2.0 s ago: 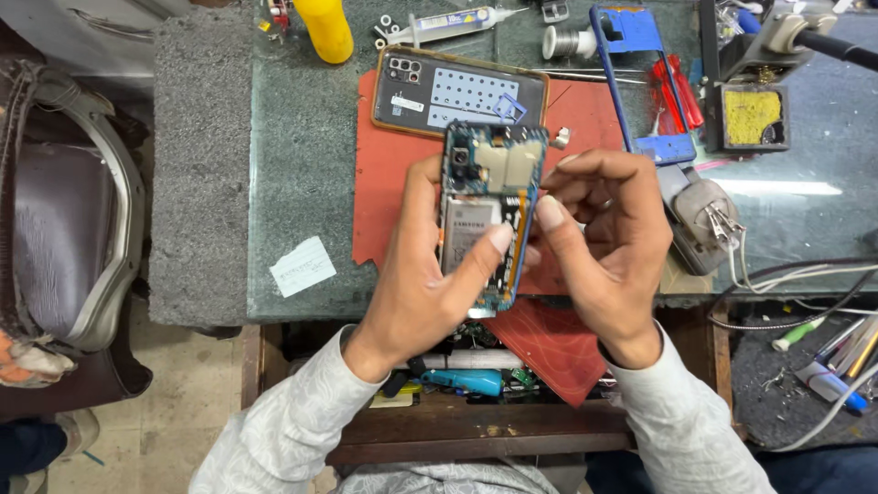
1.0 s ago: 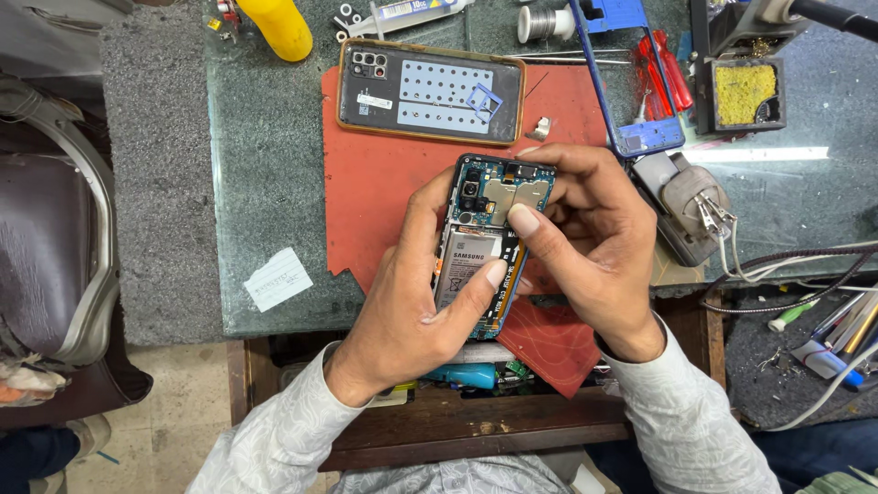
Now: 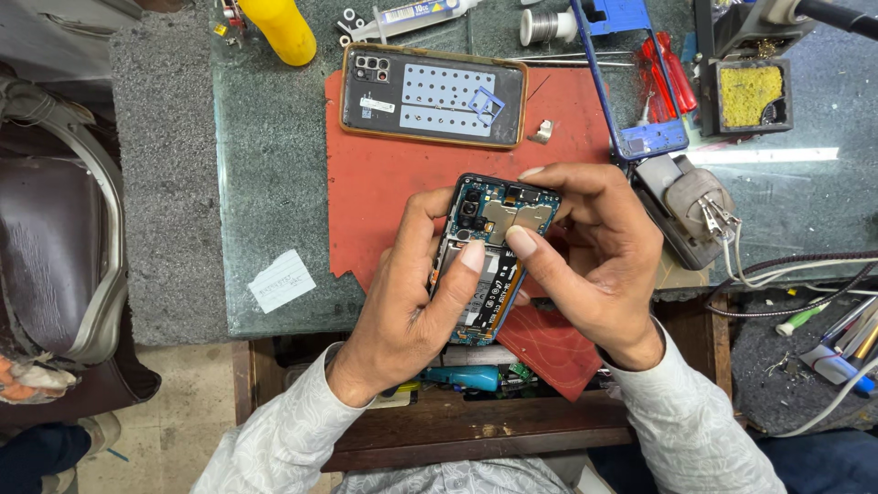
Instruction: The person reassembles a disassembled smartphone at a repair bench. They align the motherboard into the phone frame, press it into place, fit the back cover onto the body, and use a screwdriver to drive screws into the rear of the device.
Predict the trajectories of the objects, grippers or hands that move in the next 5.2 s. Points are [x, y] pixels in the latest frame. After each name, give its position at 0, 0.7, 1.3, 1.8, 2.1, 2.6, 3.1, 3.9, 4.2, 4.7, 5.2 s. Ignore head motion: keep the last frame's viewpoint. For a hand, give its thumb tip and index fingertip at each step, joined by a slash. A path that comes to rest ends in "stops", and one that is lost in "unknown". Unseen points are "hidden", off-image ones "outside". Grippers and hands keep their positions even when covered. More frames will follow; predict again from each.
opened smartphone body: [490, 258] [488, 261] [490, 258] [487, 257] [485, 258] [471, 251] [453, 241] [432, 206] [437, 229] [463, 240] [459, 239]
left hand: [474, 249]/[473, 198] [471, 251]/[471, 209] [476, 251]/[477, 193] [471, 243]/[478, 190] [468, 241]/[476, 191] [459, 235]/[460, 189] [463, 224]/[436, 165] [430, 211]/[375, 121] [416, 264]/[357, 164] [370, 286]/[349, 219] [356, 268]/[353, 215]
right hand: [518, 237]/[541, 180] [515, 245]/[541, 185] [525, 225]/[532, 172] [554, 199]/[526, 167] [554, 202]/[526, 169] [531, 227]/[528, 150] [483, 277]/[511, 135] [428, 299]/[480, 190] [458, 312]/[493, 208] [507, 308]/[510, 211] [499, 303]/[494, 216]

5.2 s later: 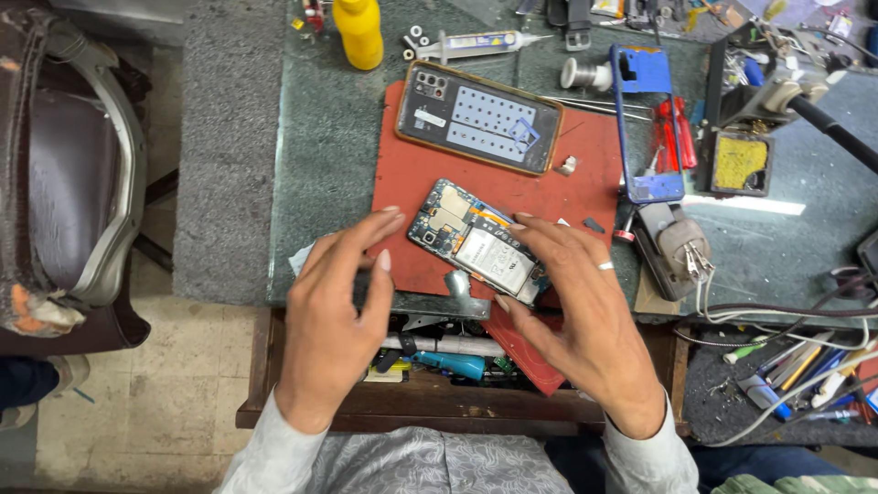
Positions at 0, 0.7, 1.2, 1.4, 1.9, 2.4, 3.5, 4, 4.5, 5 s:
blue phone back frame: [648, 123] [648, 123] [648, 123] [648, 123] [648, 123] [648, 123] [648, 123] [648, 123] [645, 126] [689, 139]
left hand: [384, 256]/[389, 208] [403, 258]/[436, 216] [392, 252]/[420, 207] [379, 250]/[406, 210] [374, 277]/[425, 247] [381, 285]/[427, 255] [387, 267]/[415, 244] [389, 227]/[405, 199] [369, 246]/[387, 221] [372, 246]/[390, 216]
right hand: [505, 305]/[517, 230] [459, 305]/[473, 227] [449, 297]/[462, 218] [443, 304]/[460, 219] [437, 307]/[460, 218] [445, 311]/[464, 231] [605, 319]/[584, 305] [614, 262]/[624, 254] [623, 169]/[639, 167] [661, 193]/[670, 191]

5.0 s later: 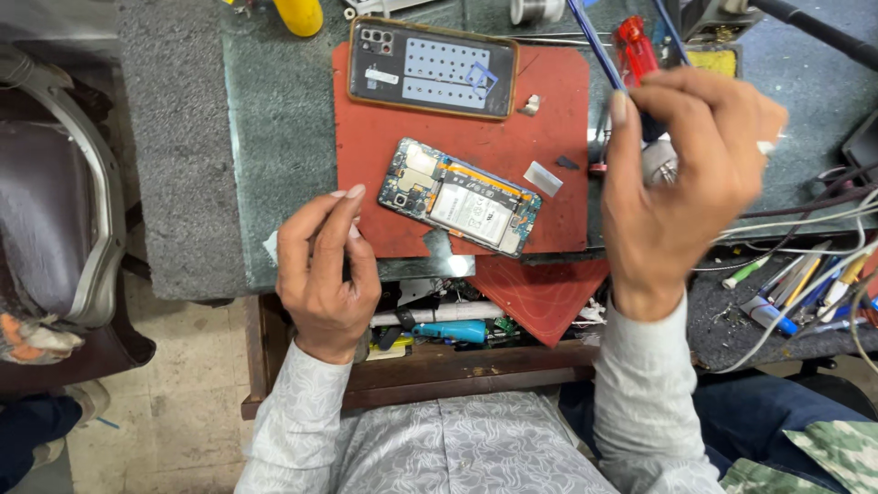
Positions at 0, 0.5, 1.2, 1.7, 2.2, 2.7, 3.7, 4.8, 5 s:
blue phone back frame: [642, 58] [599, 151] [463, 191] [467, 199] [465, 199] [466, 199] [464, 200] [464, 200] [469, 194]
left hand: [345, 225]/[356, 190] [354, 223]/[365, 186] [360, 227]/[368, 187] [364, 234]/[379, 195] [375, 235]/[386, 194] [401, 225]/[415, 142] [404, 196]/[417, 168] [417, 233]/[432, 153] [417, 227]/[424, 151]
right hand: [623, 120]/[631, 115] [590, 226]/[605, 228] [490, 259]/[495, 249] [489, 262]/[492, 247] [496, 259]/[536, 189] [515, 265]/[546, 188] [509, 264]/[540, 188] [507, 271]/[530, 192] [518, 261]/[541, 197]

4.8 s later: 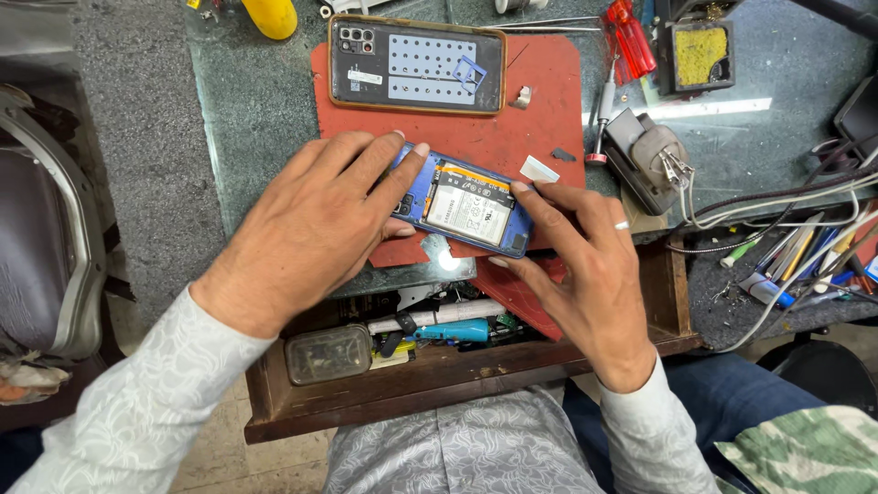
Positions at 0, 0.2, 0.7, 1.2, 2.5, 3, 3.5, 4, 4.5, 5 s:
opened smartphone body: [454, 200] [458, 193] [466, 181] [432, 204] [412, 203] [430, 204] [427, 205] [507, 244] [506, 251] [457, 228]
blue phone back frame: [454, 199] [458, 192] [467, 179] [432, 201] [412, 200] [432, 201] [429, 203] [511, 241] [507, 249] [458, 226]
left hand: [408, 236]/[418, 152] [408, 229]/[409, 150] [404, 186]/[411, 150] [358, 215]/[390, 182] [389, 212]/[396, 180] [456, 221]/[476, 180] [463, 223]/[492, 184] [505, 254]/[509, 220] [482, 245]/[483, 236] [429, 236]/[421, 210]
right hand: [502, 267]/[520, 185] [512, 256]/[532, 189] [539, 210]/[538, 175] [492, 216]/[466, 189] [468, 208]/[437, 182] [516, 211]/[508, 185] [515, 209]/[513, 176] [556, 235]/[564, 211] [529, 246]/[535, 219] [516, 225]/[489, 195]

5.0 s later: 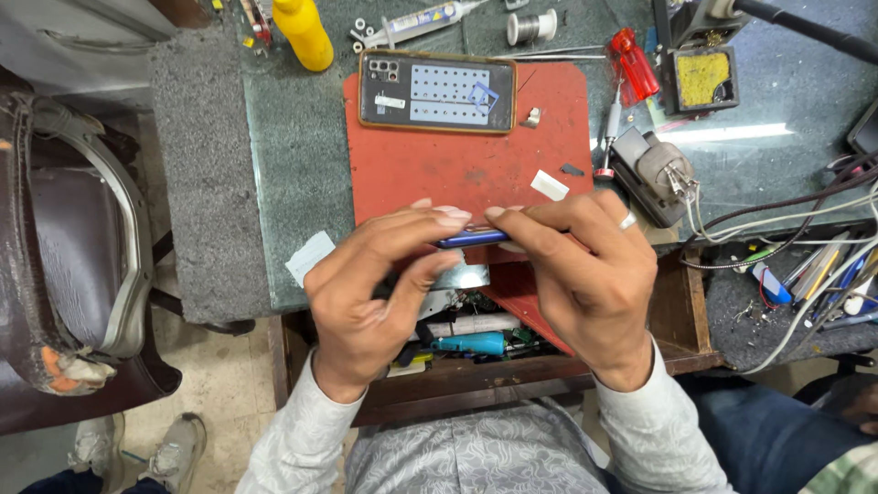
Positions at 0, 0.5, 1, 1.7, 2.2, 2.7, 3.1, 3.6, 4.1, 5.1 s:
opened smartphone body: [473, 239] [471, 223] [489, 222] [487, 218] [483, 230] [482, 233] [481, 236] [481, 236] [485, 232] [480, 252]
blue phone back frame: [473, 236] [471, 220] [489, 220] [487, 215] [482, 228] [482, 232] [481, 235] [481, 235] [486, 215] [480, 252]
left hand: [447, 245]/[439, 220] [416, 230]/[436, 215] [447, 243]/[458, 217] [464, 234]/[455, 207] [461, 252]/[455, 230] [461, 255]/[457, 242] [461, 256]/[455, 242] [450, 256]/[443, 231] [425, 243]/[415, 200] [455, 287]/[459, 253]
right hand: [528, 238]/[502, 208] [536, 226]/[529, 203] [554, 223]/[535, 213] [541, 227]/[540, 207] [537, 235]/[538, 223] [535, 237]/[533, 227] [535, 237]/[534, 227] [539, 234]/[534, 225] [546, 243]/[555, 215] [543, 301]/[521, 230]

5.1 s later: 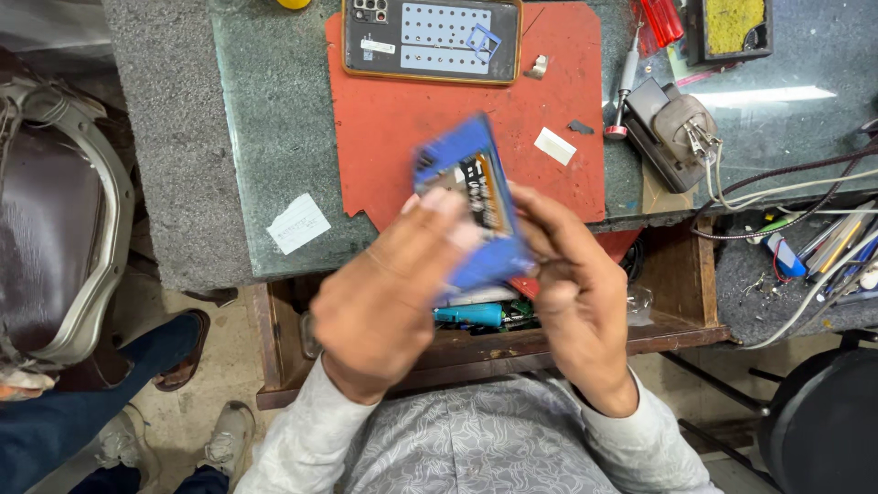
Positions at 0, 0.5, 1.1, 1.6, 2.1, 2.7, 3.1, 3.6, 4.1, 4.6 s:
opened smartphone body: [473, 206] [431, 176] [434, 164] [446, 166] [441, 174] stops
blue phone back frame: [473, 206] [431, 176] [434, 164] [446, 166] [441, 174] stops
silver precision screwdriver with red cap: [627, 77] [627, 77] [627, 77] [626, 47] [651, 42] [621, 181] [588, 178] [555, 184] [550, 182] [559, 176]
left hand: [450, 254]/[454, 216] [550, 432]/[554, 388] [544, 489]/[588, 456] [430, 214]/[411, 91] [439, 225]/[398, 110] [517, 223]/[513, 159] stops
right hand: [546, 269]/[523, 193] [522, 177]/[497, 148] [675, 93]/[678, 83] [635, 63]/[649, 30] [651, 54]/[659, 50] [601, 182]/[674, 146] [575, 183]/[626, 133] [541, 188]/[571, 145] [556, 183]/[564, 150] [572, 170]/[569, 139]

